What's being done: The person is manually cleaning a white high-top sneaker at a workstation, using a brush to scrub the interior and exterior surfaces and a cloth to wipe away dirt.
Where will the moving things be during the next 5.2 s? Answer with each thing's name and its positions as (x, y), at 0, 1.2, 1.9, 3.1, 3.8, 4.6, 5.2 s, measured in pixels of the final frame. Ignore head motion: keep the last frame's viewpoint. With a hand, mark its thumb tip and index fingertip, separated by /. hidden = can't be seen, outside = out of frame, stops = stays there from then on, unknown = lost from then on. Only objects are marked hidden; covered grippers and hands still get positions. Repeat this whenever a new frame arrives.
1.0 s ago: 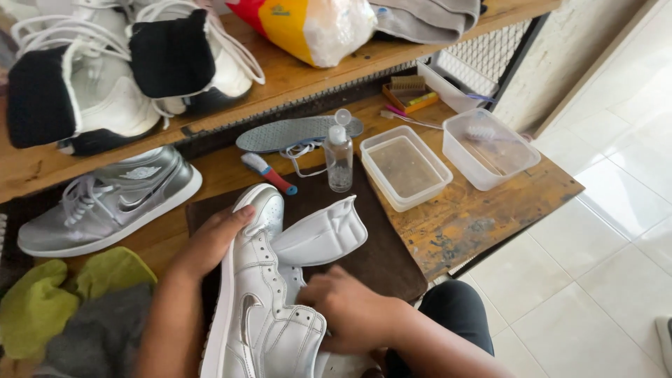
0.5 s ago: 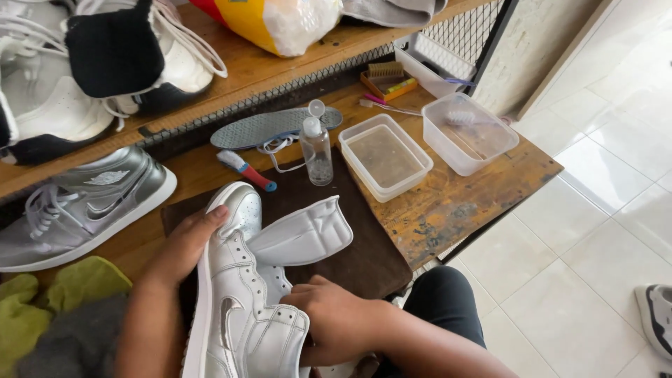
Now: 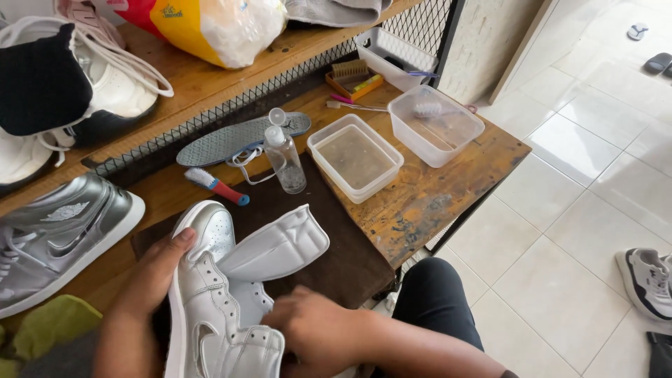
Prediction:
unlaced silver-white high-top sneaker: (218, 310) (226, 327) stops
right hand: (275, 364)/(268, 342) (257, 315)/(241, 304) (258, 333)/(253, 333) (260, 327)/(247, 315) (270, 321)/(251, 306) (261, 331)/(251, 321) (258, 330)/(247, 321)

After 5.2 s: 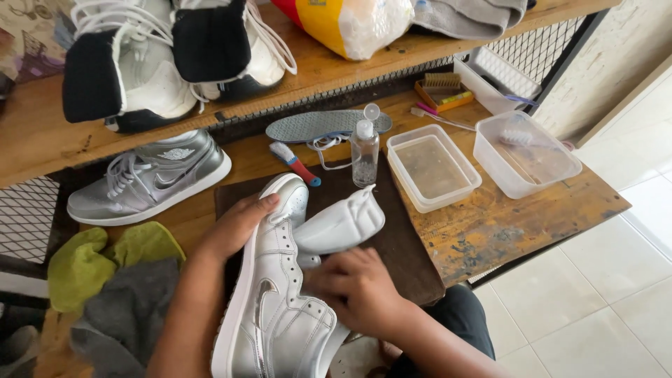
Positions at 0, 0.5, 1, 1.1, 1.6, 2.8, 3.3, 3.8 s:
unlaced silver-white high-top sneaker: (280, 288) (280, 289) (280, 287) (280, 288) (276, 285) (276, 252) stops
left hand: (276, 196)/(294, 203) (274, 196)/(294, 205) (274, 194)/(290, 203) (272, 194)/(294, 202) (269, 193)/(286, 210) (236, 180)/(237, 187) stops
right hand: (313, 301)/(305, 289) (316, 285)/(300, 275) (317, 289)/(310, 275) (320, 307)/(318, 296) (319, 287)/(297, 280) (385, 232)/(385, 230) (391, 231)/(391, 221) (387, 239)/(392, 224)

